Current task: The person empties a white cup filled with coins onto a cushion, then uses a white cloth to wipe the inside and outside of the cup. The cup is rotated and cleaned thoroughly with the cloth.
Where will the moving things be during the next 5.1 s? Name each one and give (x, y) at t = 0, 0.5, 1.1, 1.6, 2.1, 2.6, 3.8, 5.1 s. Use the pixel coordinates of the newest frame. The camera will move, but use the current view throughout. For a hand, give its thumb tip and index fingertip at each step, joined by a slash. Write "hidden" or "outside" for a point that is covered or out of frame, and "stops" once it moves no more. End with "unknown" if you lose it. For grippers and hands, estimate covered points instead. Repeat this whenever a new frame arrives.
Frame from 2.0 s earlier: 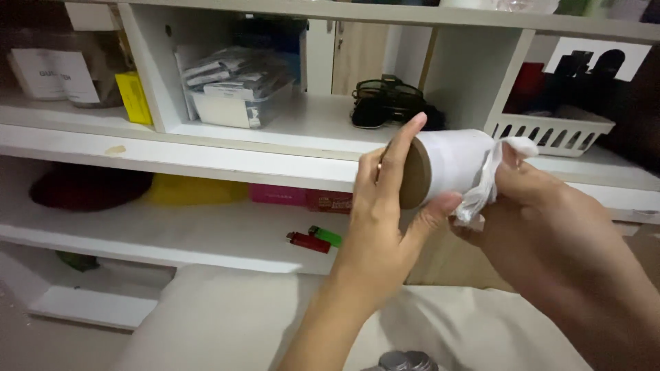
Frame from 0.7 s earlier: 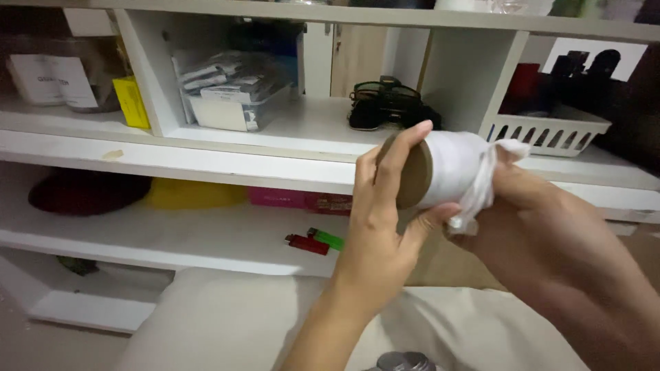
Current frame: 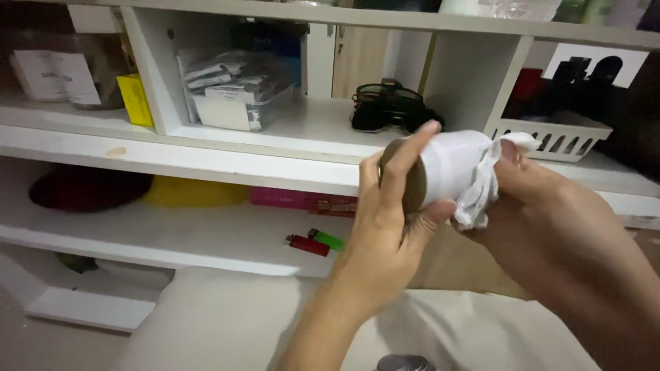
white cup with brown base: (440, 171) (424, 170) (425, 169) (430, 175) (423, 178) (413, 187) (448, 182) (420, 196)
white cloth: (486, 178) (455, 190) (464, 190) (476, 215) (546, 125) (460, 206) hidden hidden
left hand: (445, 199)/(422, 131) (425, 195)/(397, 134) (433, 199)/(380, 132) (419, 179)/(404, 139) (381, 169)/(390, 142) (385, 165)/(396, 145) (438, 207)/(401, 129) (408, 173)/(400, 154)
right hand: (490, 141)/(471, 162) (460, 167)/(428, 183) (472, 161)/(432, 187) (466, 217)/(449, 211) (537, 145)/(558, 113) (446, 223)/(419, 205) (464, 185)/(442, 170) (460, 211)/(428, 207)

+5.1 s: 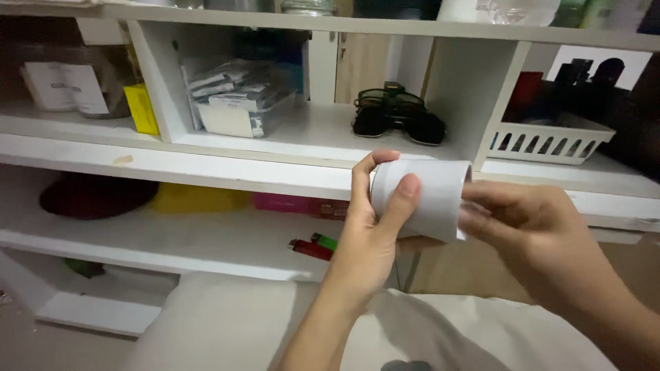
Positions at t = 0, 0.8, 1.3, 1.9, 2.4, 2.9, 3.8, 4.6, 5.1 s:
white cup with brown base: (422, 200) (431, 189) (445, 185) (436, 187) (435, 193) (457, 209) (443, 189) (434, 201) (420, 184)
white cloth: hidden hidden (509, 191) (505, 192) (490, 216) (510, 209) (540, 198) (536, 216) (539, 189)
left hand: (410, 177)/(402, 158) (423, 177)/(403, 148) (443, 194)/(395, 126) (434, 184)/(417, 148) (432, 191)/(414, 153) (466, 236)/(443, 171) (479, 223)/(419, 158) (471, 237)/(425, 166) (459, 191)/(408, 157)
right hand: (462, 214)/(430, 211) (471, 217)/(434, 196) (465, 205)/(425, 184) (456, 202)/(434, 191) (498, 179)/(427, 203) (498, 183)/(437, 216) (551, 199)/(518, 186) (568, 225)/(520, 200) (565, 206)/(510, 173)

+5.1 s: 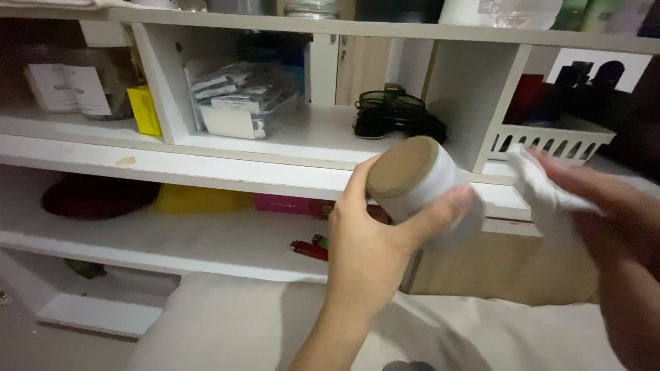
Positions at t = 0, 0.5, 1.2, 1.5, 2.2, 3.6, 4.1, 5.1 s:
white cup with brown base: (424, 188) (380, 158) (428, 192) (431, 214) (424, 214) (412, 197) (426, 197) (403, 165)
white cloth: (543, 194) (542, 195) (496, 213) (491, 221) (479, 237) (470, 226) (453, 177) (419, 187)
left hand: (463, 196)/(412, 160) (366, 151)/(369, 139) (404, 168)/(421, 162) (431, 190)/(432, 185) (431, 198)/(422, 188) (397, 182)/(391, 170) (434, 210)/(388, 164) (359, 162)/(405, 153)
right hand: (569, 211)/(514, 178) (574, 198)/(533, 181) (504, 205)/(478, 191) (511, 238)/(444, 245) (447, 260)/(416, 248) (467, 198)/(415, 196) (464, 184)/(435, 170) (455, 226)/(429, 186)

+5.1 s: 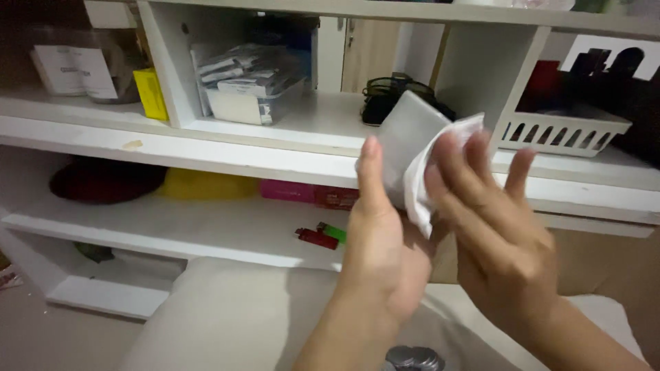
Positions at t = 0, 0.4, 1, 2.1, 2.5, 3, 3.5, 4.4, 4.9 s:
white cup with brown base: (415, 147) (432, 149) (408, 163) (412, 172) (392, 164) (407, 165) (419, 176) (402, 164) (428, 167)
white cloth: (431, 170) (486, 163) (441, 158) (446, 156) (410, 181) (501, 173) (442, 171) (417, 206) (456, 148)
left hand: (369, 144)/(417, 135) (454, 171)/(402, 159) (397, 141)/(398, 141) (402, 146)/(391, 148) (386, 142)/(389, 144) (381, 140)/(398, 134) (384, 150)/(405, 149) (366, 142)/(424, 152) (382, 145)/(379, 142)
right hand: (468, 211)/(442, 169) (465, 188)/(453, 166) (463, 185)/(434, 151) (469, 197)/(431, 140) (453, 190)/(414, 148) (508, 200)/(470, 171) (463, 209)/(448, 150) (468, 223)/(432, 186) (473, 194)/(452, 139)

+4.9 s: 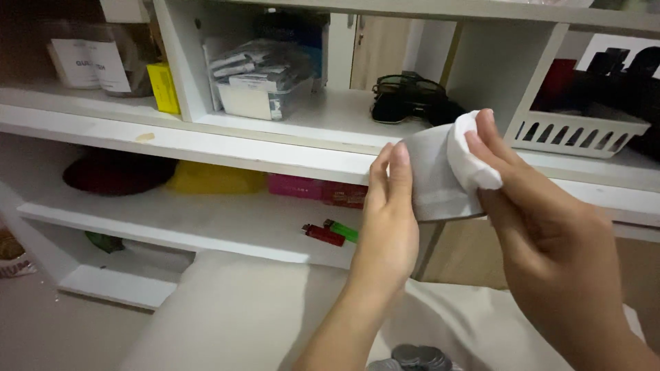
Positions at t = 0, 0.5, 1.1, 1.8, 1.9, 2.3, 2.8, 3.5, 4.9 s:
white cup with brown base: (440, 173) (424, 188) (454, 181) (477, 208) (472, 201) (460, 209) (455, 206) (448, 191) (472, 207)
white cloth: (470, 155) (437, 195) (493, 253) (544, 223) (559, 200) hidden hidden (477, 189) (497, 225)
left hand: (396, 151)/(390, 146) (390, 142)/(459, 155) (504, 203)/(440, 148) (505, 260)/(472, 150) (497, 250)/(472, 150) (452, 247)/(484, 164) (435, 239)/(477, 164) (448, 238)/(458, 147) (470, 252)/(486, 160)
right hand: (487, 201)/(467, 146) (487, 215)/(445, 179) (487, 242)/(457, 232) (527, 230)/(512, 235) (553, 217)/(543, 242) (521, 240)/(491, 256) (458, 302)/(438, 252) (504, 201)/(479, 197) (494, 240)/(486, 211)

